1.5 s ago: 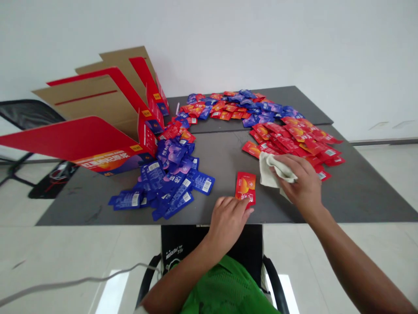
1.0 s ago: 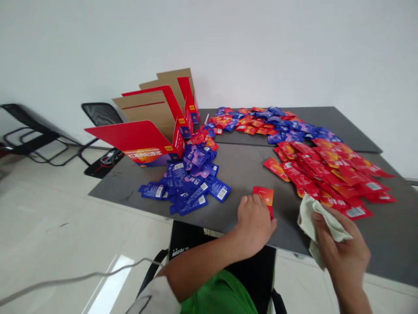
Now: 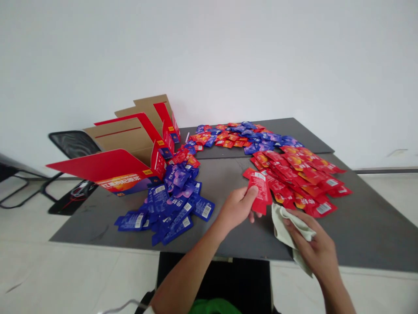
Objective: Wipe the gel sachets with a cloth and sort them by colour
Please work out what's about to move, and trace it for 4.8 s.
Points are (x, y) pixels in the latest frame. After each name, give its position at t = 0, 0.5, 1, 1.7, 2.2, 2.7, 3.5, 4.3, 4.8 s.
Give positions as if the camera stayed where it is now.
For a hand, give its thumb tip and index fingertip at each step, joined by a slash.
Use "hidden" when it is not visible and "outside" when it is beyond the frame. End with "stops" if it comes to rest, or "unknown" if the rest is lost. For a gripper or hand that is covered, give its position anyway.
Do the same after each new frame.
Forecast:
white cloth: (289, 232) (287, 230) (286, 230) (287, 230) (287, 228) (288, 226) (290, 227) (280, 218) (236, 205)
red gel sachet: (259, 191) (281, 158) stops
red gel sachet: hidden hidden hidden hidden hidden (228, 143) (240, 215) (237, 223) (237, 228)
left hand: (258, 187)/(260, 206) (296, 159)/(303, 168) (296, 168)/(303, 179) (240, 149)/(236, 144) (227, 144)/(222, 140) (232, 144)/(227, 139) (230, 212)/(228, 220) (245, 261)/(247, 246) (239, 261)/(246, 253)

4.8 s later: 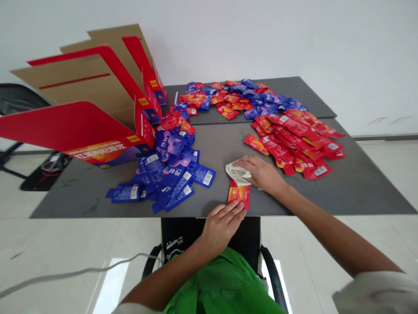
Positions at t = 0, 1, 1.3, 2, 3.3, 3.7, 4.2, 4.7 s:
white cloth: (238, 172) (240, 198) (240, 169) (239, 174) (283, 192) (284, 182) (244, 168) (241, 187)
red gel sachet: (239, 192) (239, 183) (239, 190) (239, 193) (247, 185) (244, 188) (243, 187) (239, 188)
left hand: (241, 218)/(247, 212) (242, 217)/(244, 217) (243, 218)/(247, 213) (242, 216)/(247, 213) (245, 199)/(252, 201) (247, 227)/(248, 212) (242, 219)/(249, 212) (243, 218)/(249, 213)
right hand: (243, 174)/(234, 165) (247, 197)/(234, 187) (244, 171)/(235, 162) (244, 177)/(234, 167) (283, 188)/(287, 180) (281, 178)/(285, 167) (250, 171)/(241, 161) (246, 189)/(233, 181)

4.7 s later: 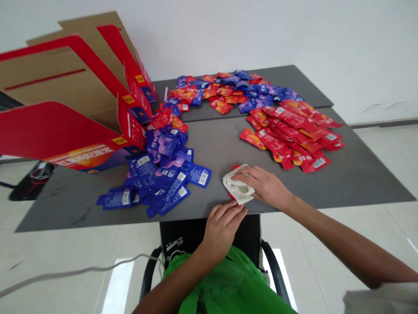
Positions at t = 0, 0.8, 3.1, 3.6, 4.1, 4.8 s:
white cloth: (238, 185) (239, 158) (277, 194) (274, 192) stops
red gel sachet: (236, 186) (240, 183) (307, 113) (297, 120) (294, 119) hidden
left hand: (241, 217)/(248, 211) (241, 215)/(247, 211) (318, 110)/(309, 115) (311, 113)/(305, 120) (282, 109)/(279, 119) unknown
right hand: (244, 186)/(230, 180) (243, 163)/(235, 153) (278, 192)/(278, 179) (276, 192)/(275, 179) stops

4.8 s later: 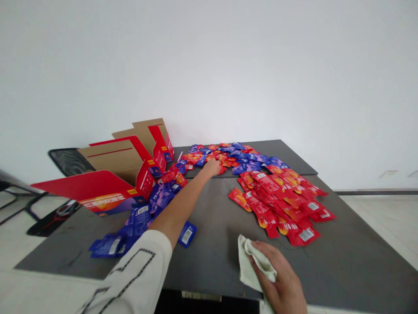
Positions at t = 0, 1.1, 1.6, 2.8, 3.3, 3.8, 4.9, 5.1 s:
white cloth: (253, 263) (253, 261) (257, 259) (262, 256) (213, 260) (217, 218) (216, 214) (211, 244)
red gel sachet: hidden (220, 171) (231, 183) (215, 248) (214, 243) (216, 249) (215, 248) (213, 253)
right hand: (256, 265)/(253, 247) (256, 263)/(254, 245) (256, 256)/(257, 241) (257, 249)/(263, 239) (220, 258)/(210, 244) (219, 221)/(211, 209) (222, 217)/(213, 207) (219, 241)/(206, 228)

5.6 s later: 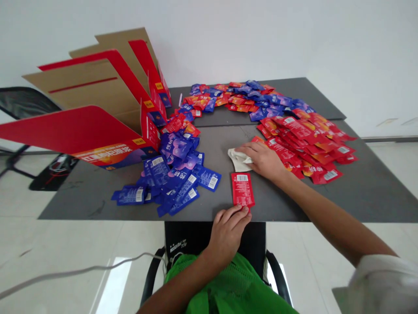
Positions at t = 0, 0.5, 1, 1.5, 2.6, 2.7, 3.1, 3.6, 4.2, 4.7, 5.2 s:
white cloth: (240, 160) (240, 183) (274, 173) (285, 187) (261, 215) (255, 213) (264, 170) (255, 193) (291, 184) (298, 198) (298, 198)
red gel sachet: (242, 190) (244, 195) (242, 189) (242, 193) (254, 192) (255, 192) (255, 202) (254, 207) (258, 201) (259, 190) (255, 183)
left hand: (245, 222)/(251, 216) (245, 222)/(251, 216) (252, 197)/(247, 186) (249, 186)/(242, 171) (257, 236)/(260, 230) (255, 235)/(256, 232) (252, 233)/(254, 233) (253, 233)/(253, 236) (263, 208)/(257, 195) (262, 204)/(255, 202) (254, 187)/(247, 191)
right hand: (245, 162)/(235, 153) (245, 186)/(233, 179) (274, 174)/(273, 160) (284, 184)/(284, 173) (268, 209)/(256, 199) (264, 210)/(248, 203) (267, 173)/(260, 160) (261, 196)/(249, 187) (289, 182)/(293, 169) (298, 192)/(302, 182) (298, 192)/(300, 183)

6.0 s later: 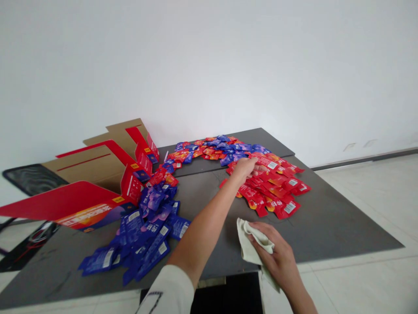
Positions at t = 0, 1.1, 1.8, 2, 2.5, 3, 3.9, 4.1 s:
white cloth: (253, 243) (252, 244) (252, 242) (252, 242) (253, 243) (252, 242) (258, 235) (258, 235)
red gel sachet: hidden hidden hidden hidden hidden (210, 154) (227, 235) (220, 237)
left hand: (258, 159)/(260, 165) (258, 166)/(259, 174) unknown
right hand: (253, 239)/(249, 227) (253, 240)/(249, 228) (253, 241)/(249, 229) (254, 242)/(250, 228) (254, 243)/(250, 229) (255, 242)/(250, 228) (255, 231)/(258, 219) (255, 229)/(258, 218)

